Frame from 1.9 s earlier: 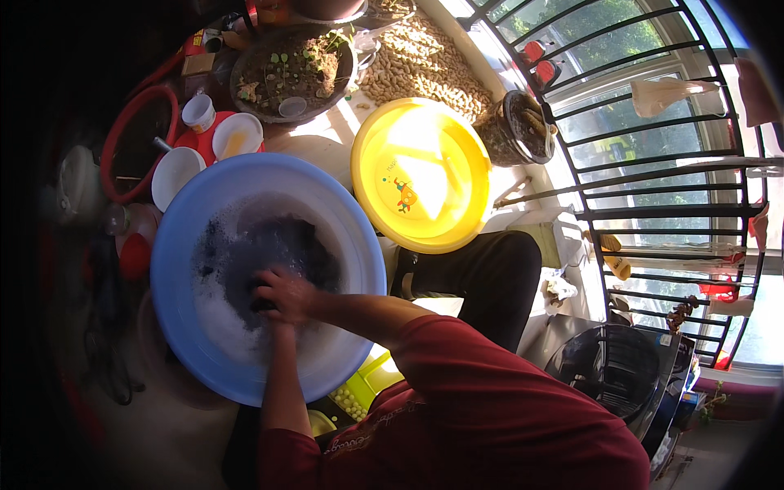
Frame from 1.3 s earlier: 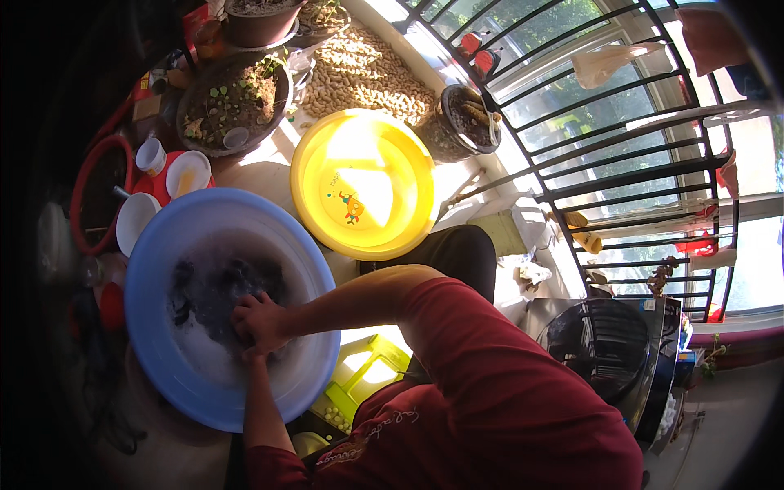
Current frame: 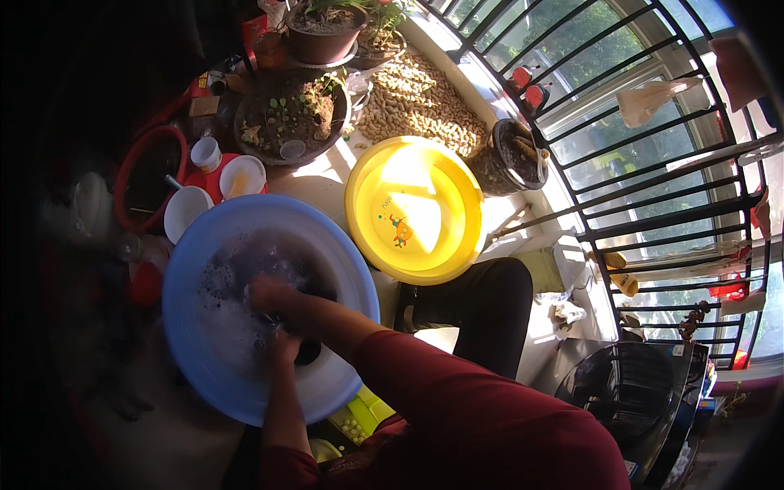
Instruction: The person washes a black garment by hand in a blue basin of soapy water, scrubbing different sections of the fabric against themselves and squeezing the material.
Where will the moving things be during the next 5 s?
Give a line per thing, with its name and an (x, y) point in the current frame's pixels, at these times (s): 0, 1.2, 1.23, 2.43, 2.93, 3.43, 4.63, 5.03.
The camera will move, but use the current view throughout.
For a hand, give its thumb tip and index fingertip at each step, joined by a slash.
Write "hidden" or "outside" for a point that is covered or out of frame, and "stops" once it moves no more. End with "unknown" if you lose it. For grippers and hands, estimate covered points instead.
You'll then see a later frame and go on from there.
black garment: (279, 300) (265, 324) (268, 320) (279, 303) (282, 317) (281, 292) (277, 295) (275, 290)
left hand: (301, 331)/(287, 336) (213, 358)/(213, 342) (219, 358)/(219, 342) (325, 344)/(297, 319) (320, 342)/(288, 319) (318, 339)/(303, 330) (311, 328)/(280, 310) (316, 321)/(293, 304)
right hand: (258, 303)/(256, 297) (272, 262)/(261, 273) (274, 257)/(261, 268) (257, 285)/(252, 285) (270, 312)/(265, 295) (292, 334)/(280, 313) (245, 277)/(246, 268) (278, 331)/(262, 307)

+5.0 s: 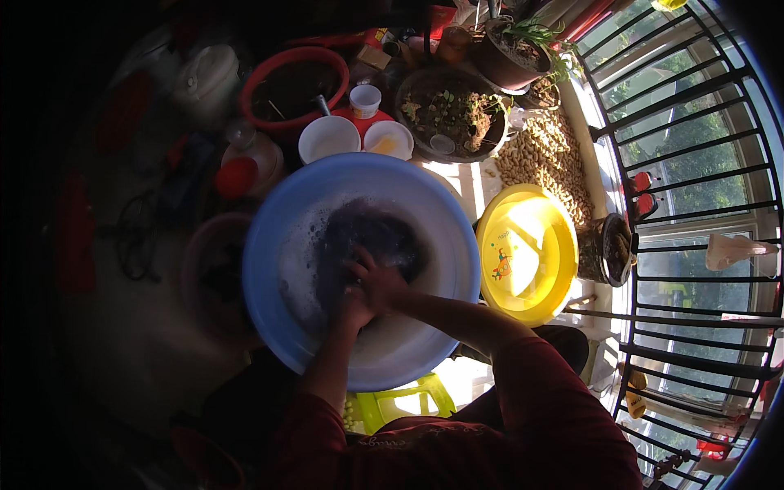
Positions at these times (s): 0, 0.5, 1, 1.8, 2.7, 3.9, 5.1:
black garment: (365, 255) (362, 268) (366, 287) (356, 282) (364, 275) (341, 280) (358, 258)
left hand: (382, 302)/(368, 276) (372, 297)/(334, 255) (356, 292)/(347, 244) (309, 310)/(307, 288) (378, 326)/(372, 280) (374, 323)/(369, 286) (387, 301)/(362, 265)
right hand: (352, 292)/(349, 263) (352, 218)/(357, 209) (356, 245)/(363, 213) (403, 234)/(399, 225) (387, 272)/(369, 251) (335, 276)/(338, 256) (358, 189)/(357, 197)

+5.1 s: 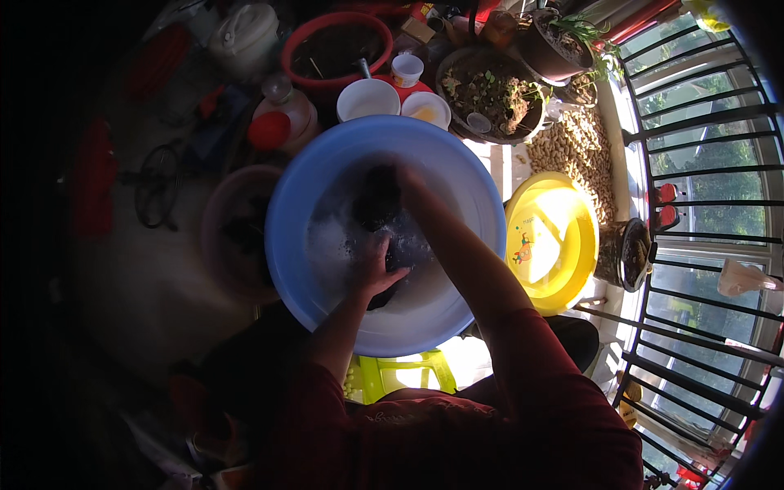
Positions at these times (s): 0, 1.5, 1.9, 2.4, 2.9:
black garment: (386, 223) (428, 284) (386, 252) (417, 226) (397, 228)
left hand: (409, 270)/(388, 231) (349, 187)/(400, 168) (344, 237)/(349, 190) (383, 271)/(389, 214) (383, 248)/(380, 202)
right hand: (394, 155)/(392, 164) (442, 211)/(455, 108) (402, 243)/(377, 212) (405, 247)/(401, 223) (402, 232)/(404, 210)

